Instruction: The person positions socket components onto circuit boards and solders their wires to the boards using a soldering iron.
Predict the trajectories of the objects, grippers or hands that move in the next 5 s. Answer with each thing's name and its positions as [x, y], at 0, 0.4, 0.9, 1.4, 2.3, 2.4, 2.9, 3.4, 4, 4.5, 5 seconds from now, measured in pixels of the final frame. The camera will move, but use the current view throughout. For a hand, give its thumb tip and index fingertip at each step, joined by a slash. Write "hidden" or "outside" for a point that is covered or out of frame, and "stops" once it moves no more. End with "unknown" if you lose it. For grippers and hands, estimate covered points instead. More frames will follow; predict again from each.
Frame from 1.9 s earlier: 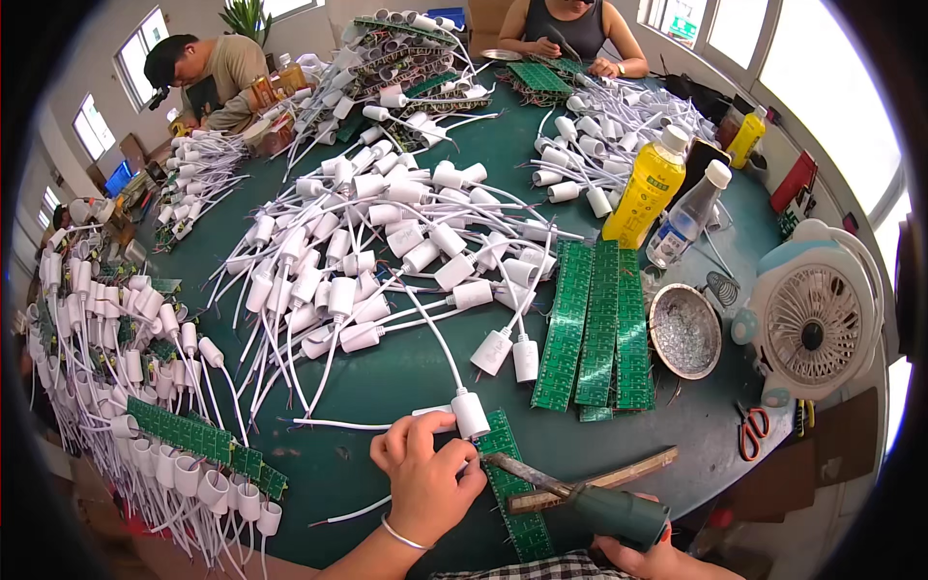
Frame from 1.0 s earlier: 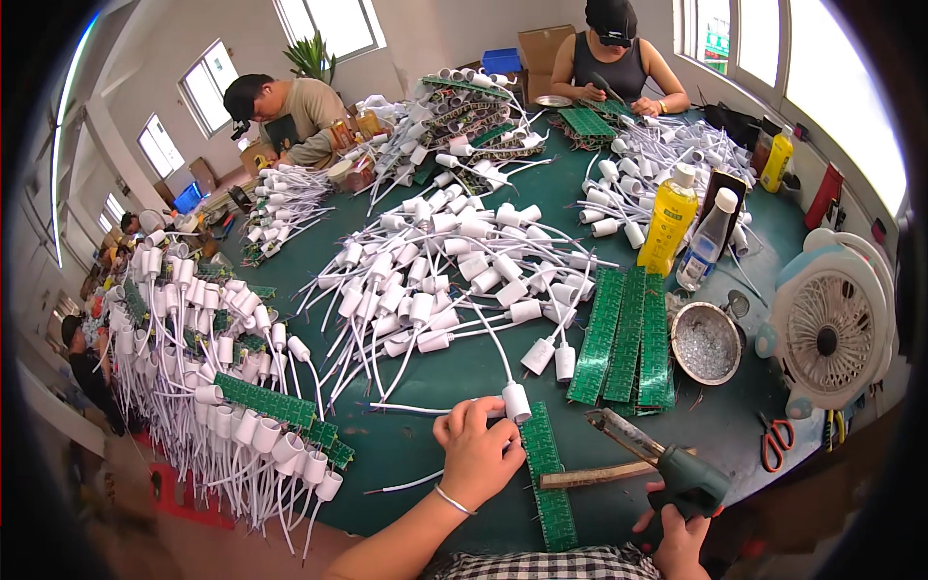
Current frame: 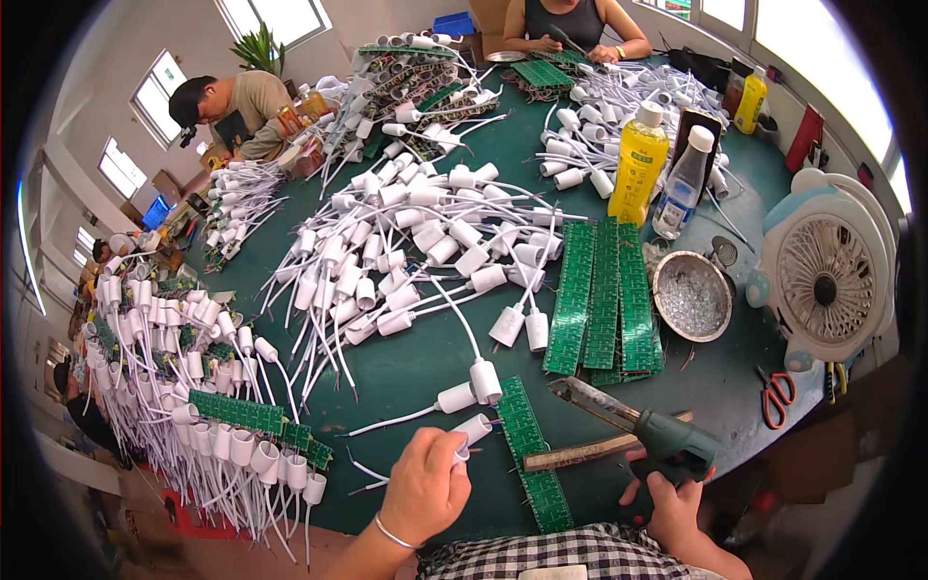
green soldering gun: [667, 441] [658, 469] [652, 472] [651, 471] [649, 475] [650, 475] [663, 464] [659, 415] [664, 478] [641, 488] [636, 486]
white socket with cable: [457, 455] [469, 455] [482, 455] [479, 452] [474, 445] [474, 446] [483, 469] [479, 448] [475, 427] stops
left hand: [461, 465]/[462, 437] [495, 458]/[496, 448] [496, 460]/[486, 440] [503, 464]/[498, 458] [489, 461]/[491, 454] [491, 461]/[493, 452] [499, 468]/[487, 449] [511, 463]/[505, 455] [494, 447]/[490, 443] stops
right hand: [652, 476]/[653, 439] [642, 503]/[645, 466] [635, 507]/[636, 466] [632, 505]/[634, 467] [632, 508]/[633, 468] [632, 508]/[633, 468] [647, 492]/[638, 478] [646, 466]/[623, 441] [641, 511]/[632, 484] [628, 511]/[620, 497] [625, 508]/[619, 492]

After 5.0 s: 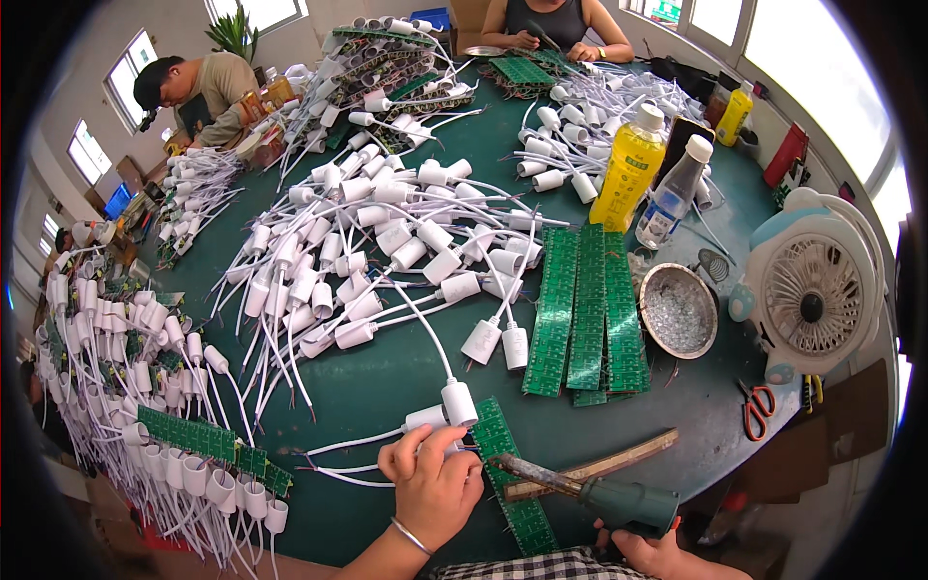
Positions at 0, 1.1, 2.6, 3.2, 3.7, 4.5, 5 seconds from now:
green soldering gun: [624, 503] [646, 485] [729, 420] [731, 414] [724, 406] [735, 403] [732, 401]
wooden stick: [594, 468] [594, 468] [594, 468] [594, 462] [565, 419] stops
white socket with cable: hidden hidden hidden hidden hidden [330, 337] [256, 342]
left hand: [471, 472]/[471, 469] [474, 477]/[472, 469] [473, 465]/[471, 462] [521, 481]/[508, 453] [472, 387]/[471, 369] [346, 348]/[325, 330] [266, 350]/[242, 328]
right hand: [613, 525]/[606, 510] [639, 518]/[630, 479] [721, 446]/[709, 421] [715, 439]/[711, 410] [706, 432]/[702, 404] [719, 425]/[718, 403] [722, 426]/[714, 401]

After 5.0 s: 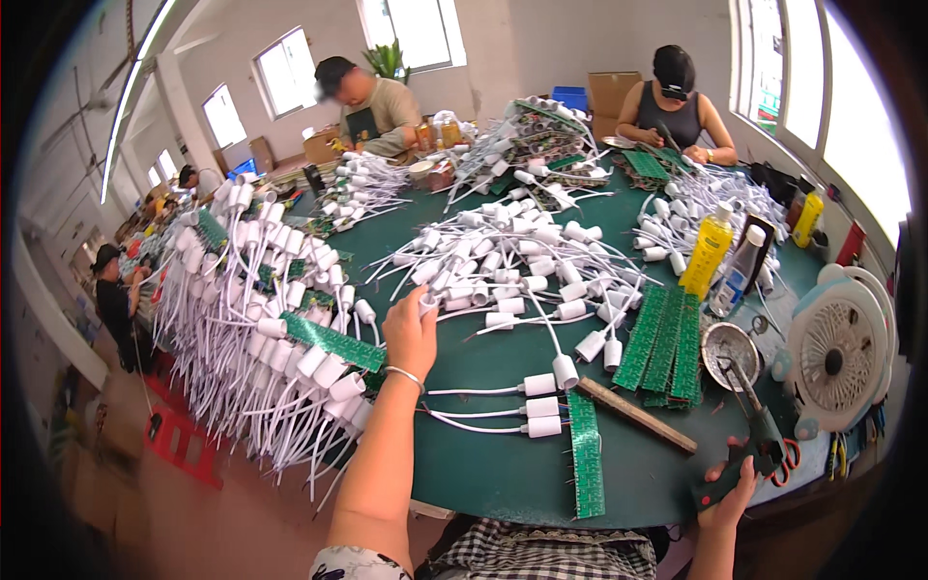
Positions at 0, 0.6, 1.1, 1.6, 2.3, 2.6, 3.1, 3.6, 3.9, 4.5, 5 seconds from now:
green soldering gun: [763, 436] [762, 443] [761, 446] [760, 446] [713, 486] [661, 511] [651, 512] [667, 511] [664, 513] [655, 513] [642, 516]
white socket with cable: [428, 302] hidden hidden hidden [541, 447] [547, 447] [549, 448] [548, 446] [545, 447] hidden hidden
left hand: [433, 311]/[422, 287] [552, 455]/[553, 448] [574, 423]/[575, 415] [542, 469]/[543, 465] [554, 444]/[554, 441] stops
right hand: [752, 455]/[749, 437] [751, 461]/[745, 444] [746, 466]/[746, 447] [747, 465]/[745, 446] [687, 508]/[694, 482] [637, 526]/[640, 510] [629, 529]/[636, 507] [644, 524]/[640, 519] [639, 526]/[641, 514] [634, 527]/[639, 513] [624, 531]/[632, 511]

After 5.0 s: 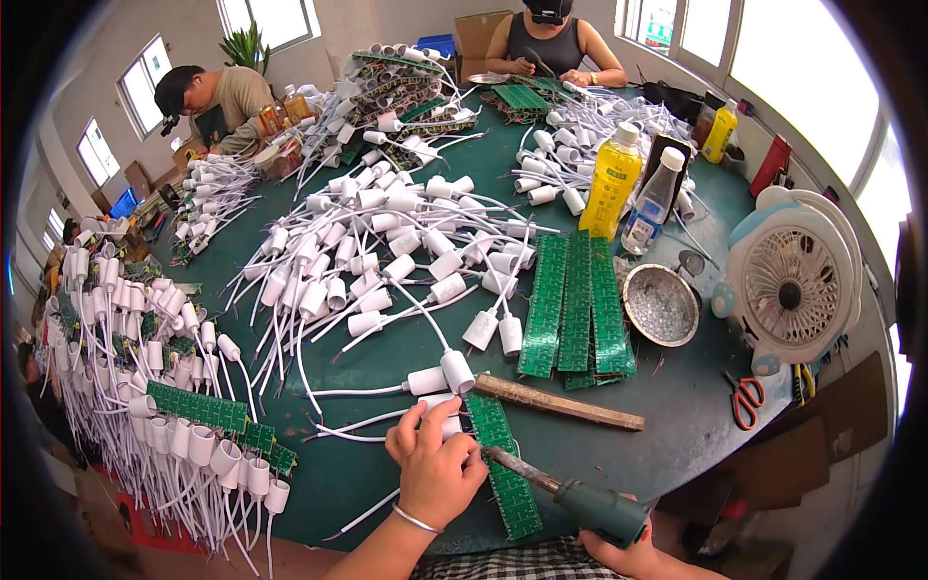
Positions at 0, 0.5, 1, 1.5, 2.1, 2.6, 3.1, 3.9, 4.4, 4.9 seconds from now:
green soldering gun: [597, 510] [679, 447] [690, 428] [615, 489] [635, 486] [735, 388] [731, 401] [729, 402] [731, 399] [734, 394]
white socket with cable: hidden hidden hidden hidden hidden hidden [452, 452] [464, 429] stops
white socket with cable: [480, 331] [480, 331] [480, 331] [480, 331] [480, 331] [480, 331] [480, 331] [480, 331] [391, 420] [425, 457]
left hand: [469, 458]/[468, 457] [472, 453]/[468, 455] [467, 452]/[464, 446] [471, 452]/[466, 447] [475, 452]/[472, 448] [464, 451]/[461, 448] [463, 459]/[449, 438] [475, 333]/[469, 301] [373, 419]/[369, 378] [432, 478]/[433, 446]
right hand: [582, 531]/[584, 508] [661, 479]/[658, 447] [677, 459]/[669, 426] [600, 516]/[598, 488] [615, 512]/[615, 485] [714, 407]/[717, 385] [715, 420]/[715, 400] [711, 424]/[708, 403] [717, 419]/[715, 399] [718, 415]/[718, 393]

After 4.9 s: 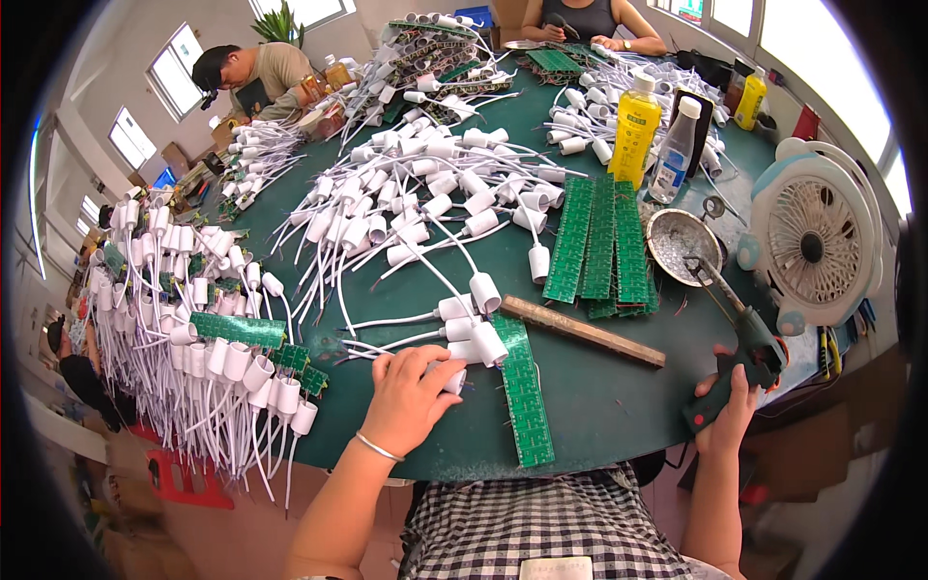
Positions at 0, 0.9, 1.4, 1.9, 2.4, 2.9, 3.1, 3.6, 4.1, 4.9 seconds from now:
green soldering gun: [757, 345] [757, 349] [729, 397] [633, 463] [620, 468] [635, 468] [636, 467] [639, 465] [627, 460] [738, 387]
white socket with cable: [450, 378] [485, 401] [483, 400] [488, 401] [489, 401] [489, 400] [489, 400] [490, 399] hidden hidden
left hand: [455, 403]/[458, 367] [501, 404]/[492, 387] [501, 397]/[498, 389] [501, 400]/[498, 394] [501, 398]/[498, 394] stops
right hand: [739, 364]/[741, 344] [740, 367]/[743, 346] [694, 443]/[702, 401] [612, 490]/[612, 455] [602, 494]/[606, 467] [617, 493]/[615, 458] [616, 491]/[616, 454] [617, 489]/[618, 454] [608, 484]/[607, 453] [711, 417]/[712, 384]

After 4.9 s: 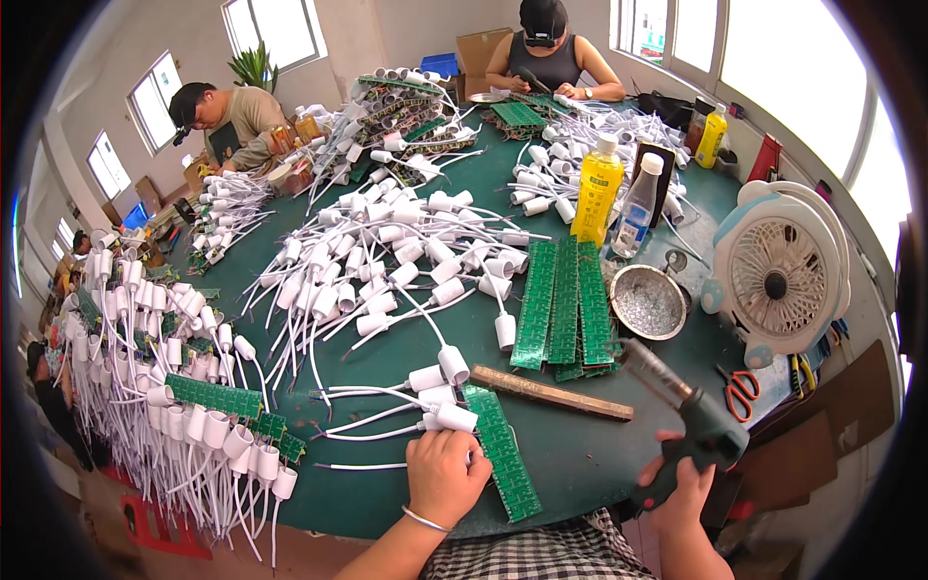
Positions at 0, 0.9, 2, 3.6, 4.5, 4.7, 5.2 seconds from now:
green soldering gun: [709, 428] [702, 405] [698, 404] [702, 389] [707, 390] [709, 394] [705, 400]
left hand: [478, 453]/[473, 453] [447, 388]/[476, 377] outside outside outside outside [367, 352]/[365, 326]
right hand: [685, 459]/[683, 428] [685, 434]/[681, 405] [679, 430]/[675, 404] [679, 421]/[679, 397] [684, 420]/[687, 397] [686, 423]/[691, 398] [683, 427]/[687, 406]

